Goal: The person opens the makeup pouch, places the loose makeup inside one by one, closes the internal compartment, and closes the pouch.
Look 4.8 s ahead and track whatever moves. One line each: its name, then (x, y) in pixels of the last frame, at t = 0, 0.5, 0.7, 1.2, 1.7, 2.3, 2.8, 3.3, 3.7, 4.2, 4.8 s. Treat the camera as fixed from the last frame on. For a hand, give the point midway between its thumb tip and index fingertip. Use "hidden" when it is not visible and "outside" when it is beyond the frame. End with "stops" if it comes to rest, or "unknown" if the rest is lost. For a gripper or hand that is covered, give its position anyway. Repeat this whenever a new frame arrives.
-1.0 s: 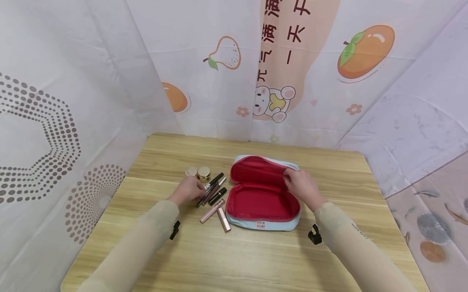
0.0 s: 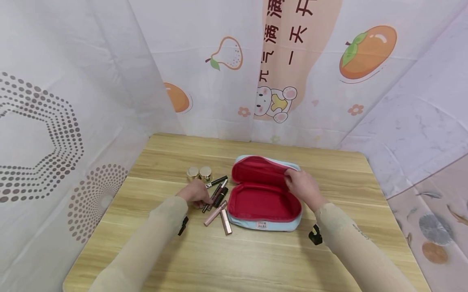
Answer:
slim dark makeup pencil: (214, 195) (213, 196) (215, 191) (232, 174) (246, 158) (249, 156) (258, 160) hidden hidden hidden hidden
left hand: (207, 205) (209, 206) (213, 199) (232, 180) (250, 165) (253, 161) (255, 165) (253, 174) (253, 174) (238, 173) (212, 191)

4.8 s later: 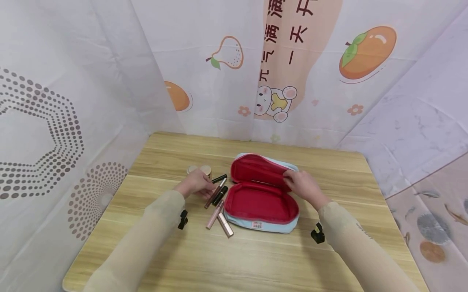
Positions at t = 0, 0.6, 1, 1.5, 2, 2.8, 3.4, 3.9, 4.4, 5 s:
brown makeup pencil with silver cap: (216, 193) (217, 192) (216, 192) (216, 193) (214, 190) (225, 179) (240, 165) (250, 156) (248, 153) (261, 162)
left hand: (212, 190) (211, 197) (211, 199) (211, 201) (210, 199) (224, 186) (240, 170) (252, 161) (251, 158) (256, 166)

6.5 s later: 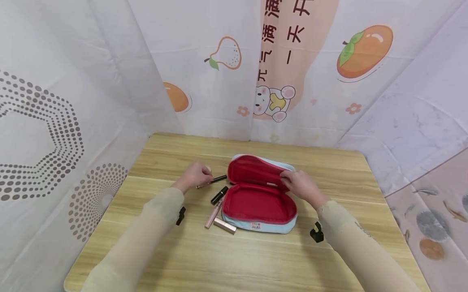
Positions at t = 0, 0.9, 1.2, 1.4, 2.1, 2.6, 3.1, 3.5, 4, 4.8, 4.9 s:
black and white patterned eyeliner pen: (212, 182) (211, 182) (213, 183) (212, 184) (218, 182) (228, 174) (240, 162) (249, 158) (252, 158) (257, 164) (256, 164)
left hand: (210, 179) (205, 189) (206, 192) (207, 194) (213, 191) (225, 182) (240, 171) (251, 164) (255, 163) (253, 166) (253, 167)

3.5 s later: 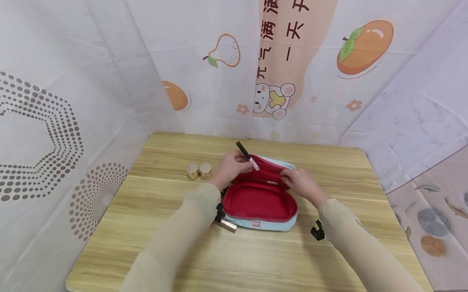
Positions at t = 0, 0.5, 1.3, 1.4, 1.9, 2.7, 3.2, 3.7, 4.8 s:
black and white patterned eyeliner pen: (248, 157) (251, 157) (255, 163) (255, 163) (258, 175) stops
left hand: (251, 162) (254, 161) (253, 165) (253, 165) (249, 171) (239, 168) (237, 167) (237, 167) (278, 181)
right hand: (281, 179) (281, 179) (280, 180) (280, 180) (280, 180) (284, 172) (294, 161) (288, 163) (290, 165)

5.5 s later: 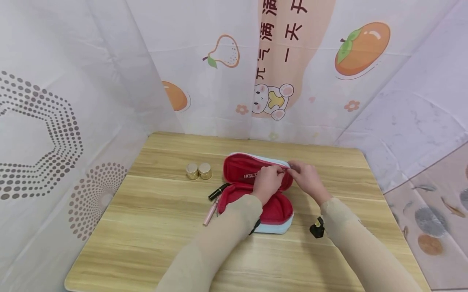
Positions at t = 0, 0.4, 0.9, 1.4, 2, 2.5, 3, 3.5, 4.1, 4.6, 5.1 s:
left hand: (283, 173) (283, 175) (282, 175) (281, 174) (273, 174) (272, 175) (258, 170) (236, 161) (222, 188) (213, 204) (216, 209)
right hand: (287, 168) (285, 169) (285, 169) (287, 167) (289, 166) (290, 165) (291, 165) (291, 165) (290, 165) (290, 172) (287, 186)

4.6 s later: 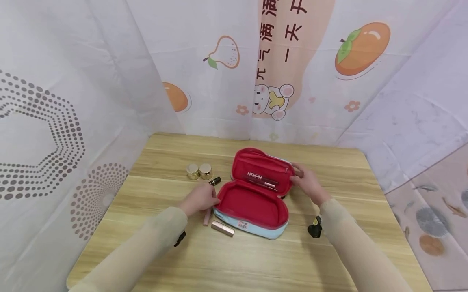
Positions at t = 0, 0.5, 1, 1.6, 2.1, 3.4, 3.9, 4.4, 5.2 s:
small gold cosmetic jar: (193, 171) (193, 171) (193, 171) (193, 171) (193, 171) (193, 171) (193, 171) (194, 166) (226, 172)
left hand: (213, 204) (216, 209) (223, 212) (220, 207) (205, 203) (190, 169) (190, 170) (190, 164) (226, 172)
right hand: (290, 172) (288, 186) (289, 205) stops

